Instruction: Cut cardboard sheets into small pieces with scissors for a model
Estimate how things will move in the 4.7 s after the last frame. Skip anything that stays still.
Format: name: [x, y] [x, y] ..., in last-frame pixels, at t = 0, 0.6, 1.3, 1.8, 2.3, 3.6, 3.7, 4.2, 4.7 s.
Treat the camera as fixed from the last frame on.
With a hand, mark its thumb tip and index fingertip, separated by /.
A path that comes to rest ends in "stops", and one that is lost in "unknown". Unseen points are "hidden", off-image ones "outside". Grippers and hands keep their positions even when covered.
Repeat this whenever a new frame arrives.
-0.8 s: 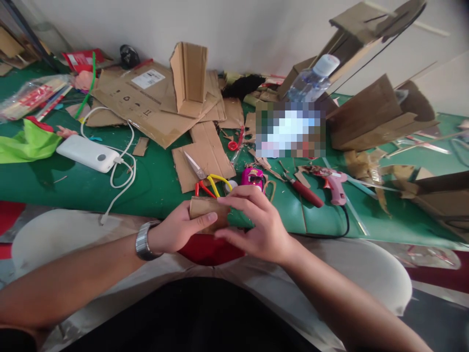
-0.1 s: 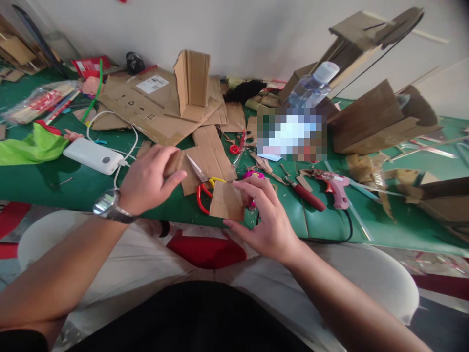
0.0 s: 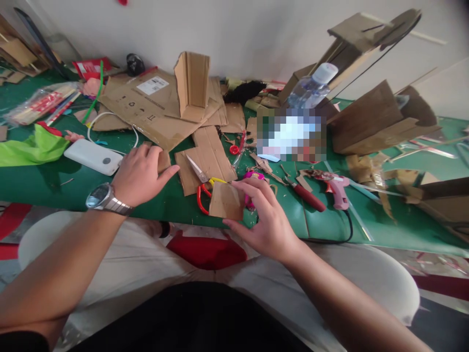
small square cardboard piece: [162, 161] [160, 166] [159, 172] stops
small square cardboard piece: [226, 201] [221, 206] [209, 220] [213, 211] [285, 174] [235, 198] [233, 201] [210, 208] [195, 216]
red and yellow scissors: [206, 182] [206, 182] [213, 194] [218, 198] [275, 184] [237, 223] [235, 227] [231, 235] [263, 204]
notched cardboard sheet: [204, 160] [204, 160] [204, 160] [204, 160] [208, 168] [198, 246] [203, 254] [201, 266] [188, 277]
left hand: [177, 166]/[164, 153] [181, 174]/[194, 160] [199, 185]/[203, 186] [199, 178]/[195, 148] [206, 183]/[192, 143] [195, 216]/[209, 190] [194, 228]/[216, 203] [210, 204]/[214, 199] [195, 208]/[207, 196]
right hand: [227, 216]/[230, 183] [222, 221]/[221, 192] [209, 236]/[206, 205] [210, 234]/[215, 197] [282, 200]/[284, 164] [234, 221]/[240, 200] [232, 223]/[236, 203] [222, 255]/[219, 208] [259, 237]/[248, 212]

